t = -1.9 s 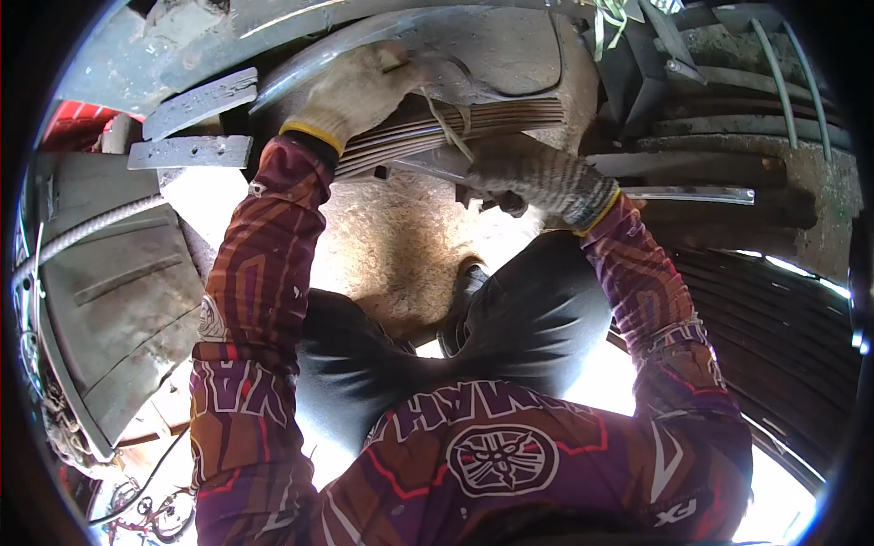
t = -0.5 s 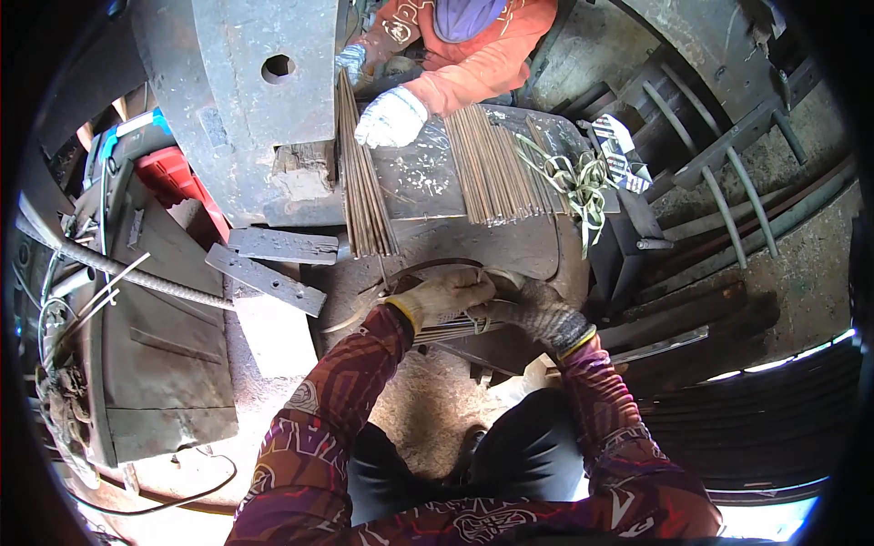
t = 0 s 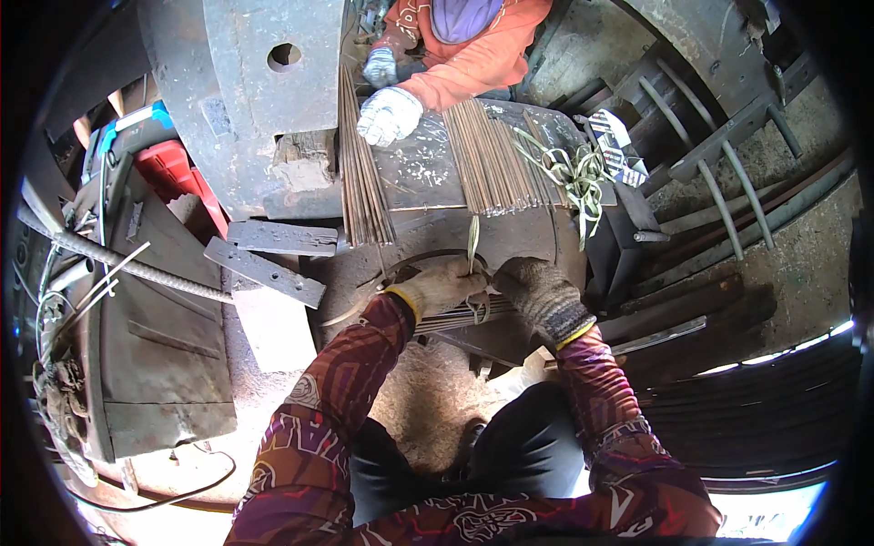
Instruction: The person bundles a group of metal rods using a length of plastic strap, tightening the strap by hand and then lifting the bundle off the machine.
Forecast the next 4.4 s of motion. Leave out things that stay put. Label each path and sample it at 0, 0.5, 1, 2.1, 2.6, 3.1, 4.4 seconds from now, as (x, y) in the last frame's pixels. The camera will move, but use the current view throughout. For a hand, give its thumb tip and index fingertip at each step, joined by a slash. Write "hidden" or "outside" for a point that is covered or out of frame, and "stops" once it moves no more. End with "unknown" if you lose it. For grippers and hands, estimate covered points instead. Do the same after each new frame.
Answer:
left hand: (488, 283)/(486, 286) (482, 279)/(488, 276) (485, 291)/(490, 284) (468, 288)/(473, 276) stops
right hand: (502, 278)/(503, 279) (498, 280)/(498, 280) (500, 291)/(492, 288) (474, 296)/(475, 284) (479, 300)/(480, 294) (486, 293)/(482, 281) (479, 299)/(477, 291)

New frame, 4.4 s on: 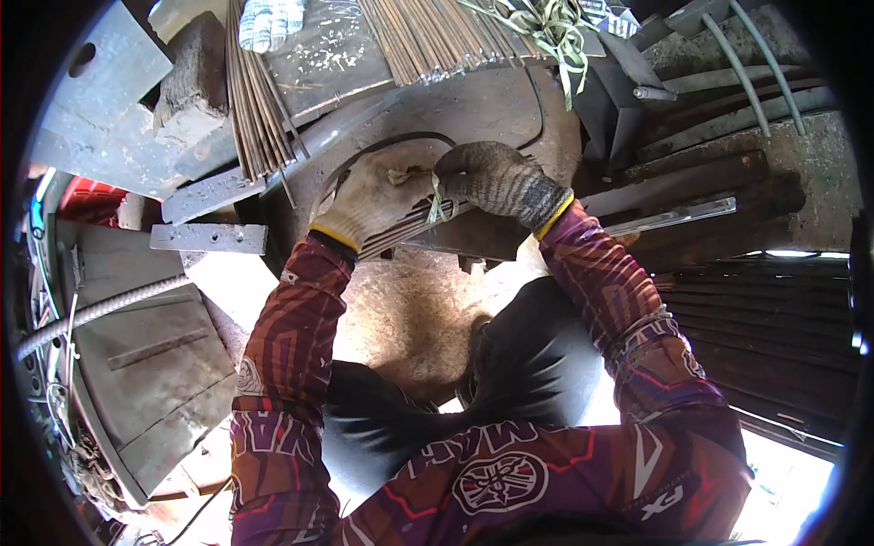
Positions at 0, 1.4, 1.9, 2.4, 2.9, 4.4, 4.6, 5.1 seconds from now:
bundle of thin metal rods: (421, 218) (421, 218) (421, 218) (413, 225) (415, 224) (427, 203) (411, 199) (372, 17)
pale green plastic strap: (436, 198) (420, 197) (417, 201) (413, 189) (421, 199) (422, 207) (408, 198) hidden
left hand: (431, 183)/(430, 173) (396, 157)/(385, 161) (412, 157)/(404, 158) (408, 118)/(407, 115) (408, 92)/(417, 115) (431, 222)/(414, 175) (433, 212)/(405, 175) outside
right hand: (442, 189)/(440, 179) (443, 200)/(443, 180) (424, 192)/(421, 175) (428, 194)/(426, 177) (434, 202)/(435, 167) (520, 145)/(498, 125) (479, 59)/(433, 39) (438, 167)/(464, 87)

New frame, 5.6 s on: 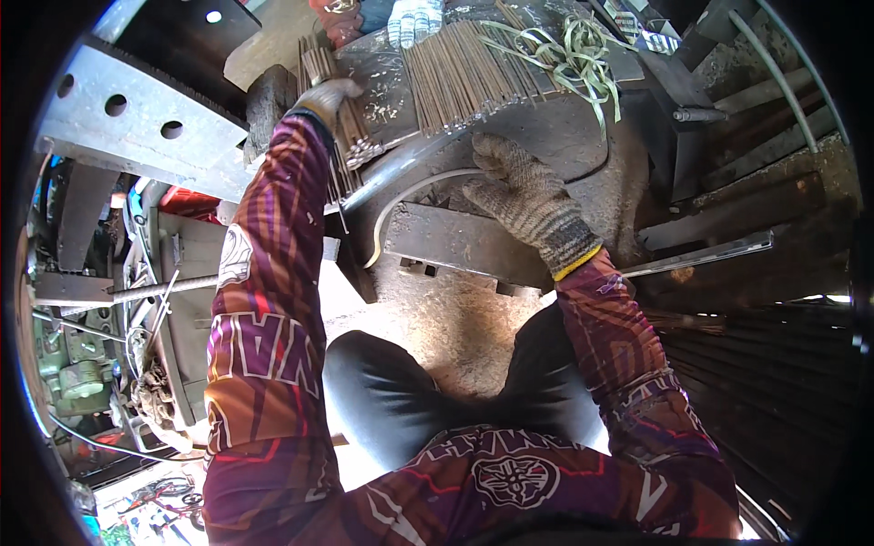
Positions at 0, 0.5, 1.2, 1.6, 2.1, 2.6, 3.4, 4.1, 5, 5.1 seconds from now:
bundle of thin metal rods: (341, 109) (350, 104) (376, 96) (363, 101) (379, 103) (366, 94) stops
left hand: (356, 89)/(356, 84) (364, 96)/(367, 95) (379, 85)/(386, 82) (363, 90)/(351, 86) (396, 82)/(351, 58) (330, 47)/(294, 47) (388, 169)/(374, 132) (163, 107)/(94, 138) (213, 83)/(145, 75) (210, 87)/(144, 77)
right hand: (470, 191)/(478, 145) (442, 202)/(450, 157) (445, 202)/(453, 162) (448, 199)/(455, 160) (464, 189)/(471, 157) (458, 187)/(462, 155) (467, 183)/(474, 149) (463, 190)/(472, 156) (562, 117)/(590, 98) (567, 109)/(599, 87)

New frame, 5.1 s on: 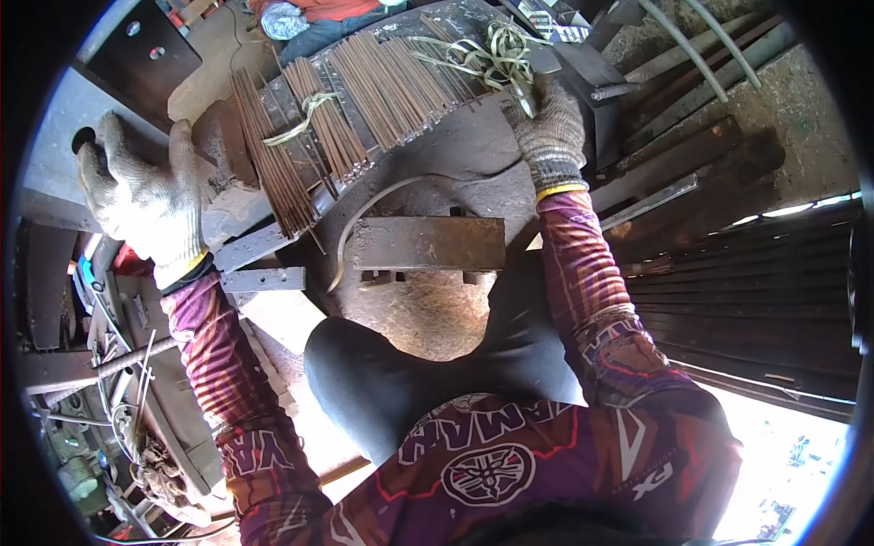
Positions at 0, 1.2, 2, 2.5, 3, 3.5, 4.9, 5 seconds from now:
pale green plastic strap: hidden (490, 68) (538, 122) (496, 165) (475, 248) (464, 194) (479, 182) (479, 182)
left hand: (187, 118)/(121, 106) (193, 122)/(143, 93) (534, 158)/(486, 89) (443, 222)/(433, 218) (447, 252)/(436, 247) (413, 211)/(413, 206) (402, 105)/(395, 83) (418, 106)/(405, 80)
right hand: (505, 110)/(530, 86) (553, 46)/(556, 38) (597, 39)/(560, 34) (575, 102)/(552, 92) (529, 210)/(538, 162) (476, 212)/(462, 213) (479, 132)/(473, 132) (474, 135)/(468, 135)

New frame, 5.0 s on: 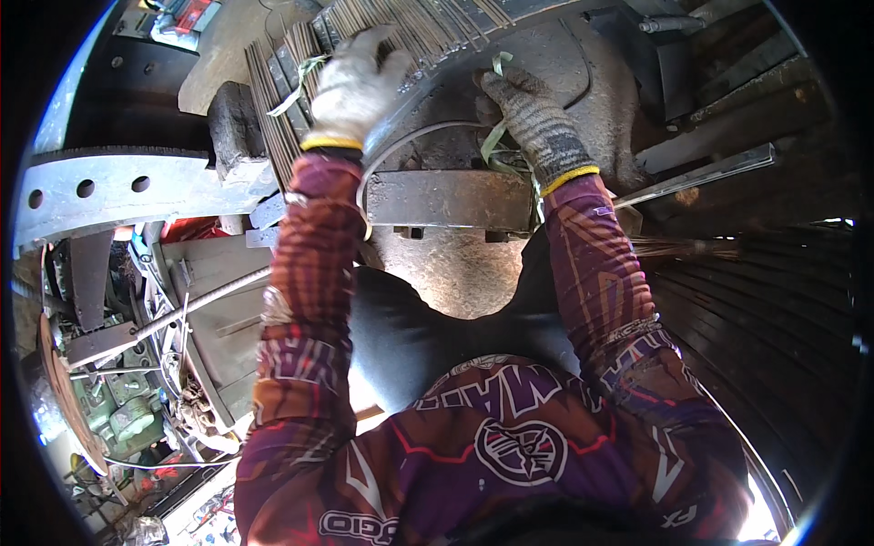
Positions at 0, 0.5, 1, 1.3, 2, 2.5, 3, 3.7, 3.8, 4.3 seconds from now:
pale green plastic strap: (494, 130) (491, 139) (492, 143) (493, 143) (498, 143) (498, 142) (492, 149) (498, 147) (498, 146) (489, 160)
bundle of thin metal rods: (396, 22) (396, 22) (396, 22) (396, 22) (396, 22) (396, 22) (396, 22) (363, 52) (364, 51) (375, 68)
left hand: (401, 54)/(386, 28) (358, 91)/(391, 89) (363, 105)/(384, 101) (360, 107)/(370, 107) (362, 106)/(364, 108) (368, 102)/(374, 100) (363, 93)/(385, 92) (396, 121)/(419, 126) (403, 124)/(425, 126) (361, 133)/(417, 115)
right hand: (481, 77)/(480, 77) (471, 87)/(472, 85) (470, 89)/(470, 88) (470, 88)/(470, 88) (472, 86)/(475, 86) (472, 91)/(472, 88) (470, 93)/(476, 90) (473, 96)/(480, 89) (473, 96)/(480, 88) (451, 99)/(449, 98)

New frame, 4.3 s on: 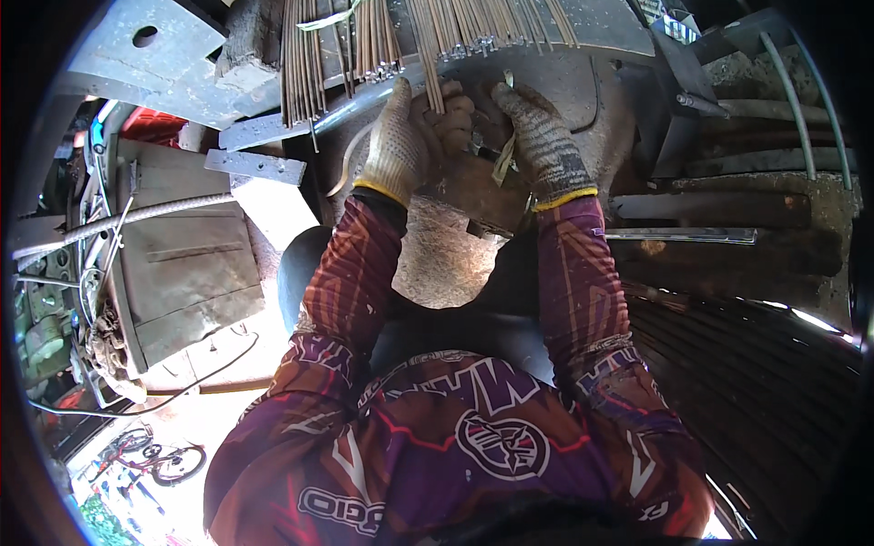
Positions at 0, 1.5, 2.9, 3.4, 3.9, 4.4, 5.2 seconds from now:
pale green plastic strap: (507, 153) (513, 159) (514, 157) (510, 158) (512, 156) (506, 155) (514, 131)
bundle of thin metal rods: (448, 25) (453, 8) (442, 14) (435, 32) (443, 40) (442, 63) (470, 71)
left hand: (396, 79)/(459, 85) (446, 44)/(461, 57) (471, 44)/(474, 45) (460, 71)/(469, 66) (462, 74)/(472, 72) (466, 107)/(478, 98) (486, 165)/(489, 149)
right hand: (501, 85)/(491, 83) (494, 87)/(495, 85) (505, 78)/(510, 85) (497, 81)/(504, 78) (496, 81)/(496, 82) (490, 81)/(486, 84) (538, 60)/(509, 59)

